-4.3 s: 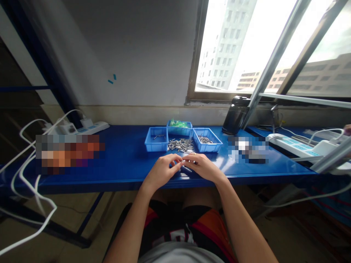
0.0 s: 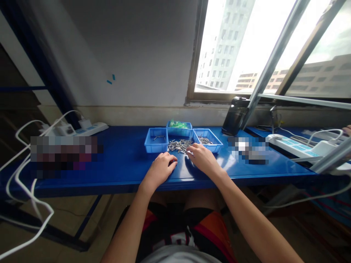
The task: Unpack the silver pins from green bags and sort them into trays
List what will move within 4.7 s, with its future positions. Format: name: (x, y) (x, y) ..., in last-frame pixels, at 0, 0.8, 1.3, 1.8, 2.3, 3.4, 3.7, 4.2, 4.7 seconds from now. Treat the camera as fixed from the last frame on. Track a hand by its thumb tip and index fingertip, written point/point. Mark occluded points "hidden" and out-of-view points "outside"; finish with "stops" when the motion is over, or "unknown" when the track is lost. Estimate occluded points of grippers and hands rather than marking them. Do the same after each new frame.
silver pin: (189, 151) (179, 160) (180, 161) (180, 163) (180, 161) (181, 160) (181, 159) (181, 159) (181, 162)
right hand: (189, 150)/(187, 152) (183, 159)/(180, 162) (182, 163)/(181, 163) (181, 164)/(181, 165) (183, 161)/(183, 163) (185, 161)/(185, 161) (186, 160)/(185, 161) (184, 161)/(183, 164) (182, 163)/(181, 165)

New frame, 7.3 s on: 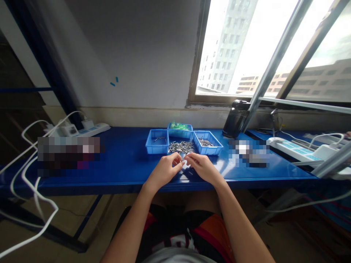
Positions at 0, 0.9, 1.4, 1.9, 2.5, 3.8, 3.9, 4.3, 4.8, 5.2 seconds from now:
left hand: (184, 161)/(184, 165) (179, 160)/(180, 164) (181, 160)/(180, 165) (181, 160)/(180, 164) (183, 163)/(184, 163) (180, 159)/(180, 164) (180, 159)/(180, 164) (180, 159)/(180, 161) (186, 168)/(189, 156) (184, 163)/(185, 159)

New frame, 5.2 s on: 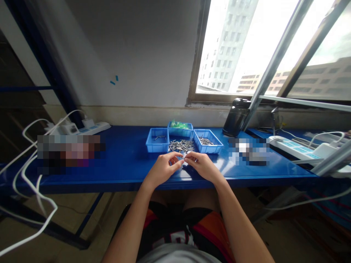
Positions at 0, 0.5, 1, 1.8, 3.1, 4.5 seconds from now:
silver pin: (184, 157) (183, 159) (184, 158) (184, 157) (184, 157) (208, 142)
left hand: (184, 161)/(185, 157) (181, 159)/(184, 163) (182, 160)/(185, 164) (183, 160)/(185, 157) (180, 159)/(183, 163) (177, 156)/(178, 158)
right hand: (185, 159)/(185, 163) (185, 160)/(184, 160) (184, 163)/(182, 160) (185, 159)/(184, 163) (188, 157)/(187, 159) (210, 143)/(210, 145)

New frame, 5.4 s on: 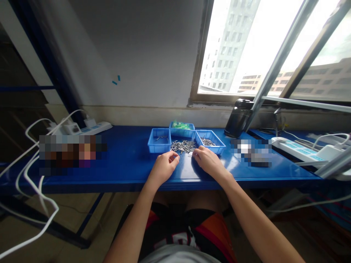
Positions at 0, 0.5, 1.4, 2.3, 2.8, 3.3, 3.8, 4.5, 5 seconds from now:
silver pin: (192, 153) (184, 161) (185, 159) (188, 158) stops
left hand: (179, 156)/(180, 159) (183, 162)/(183, 166) (181, 160)/(184, 164) (189, 171)/(193, 157) (184, 161)/(187, 162) (187, 162)/(188, 165) (187, 162)/(188, 164) (187, 159)/(189, 160) (191, 164)/(192, 160)
right hand: (194, 154)/(193, 157) (188, 160)/(185, 163) (190, 159)/(188, 162) (189, 162)/(189, 166) (190, 160)/(190, 162) (191, 160)/(188, 160) (190, 161)/(187, 161) (190, 161)/(188, 163) (190, 162)/(189, 165)

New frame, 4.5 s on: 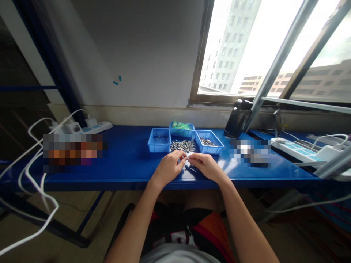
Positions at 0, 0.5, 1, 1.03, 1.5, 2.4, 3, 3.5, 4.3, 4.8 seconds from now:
right hand: (189, 160)/(187, 162) (189, 161)/(188, 165) (191, 157)/(190, 159) (191, 157)/(190, 159) (190, 160)/(187, 159) (190, 159)/(188, 162) (191, 158)/(189, 159) (190, 159)/(189, 161) (190, 157)/(190, 160) (193, 155)/(192, 156)

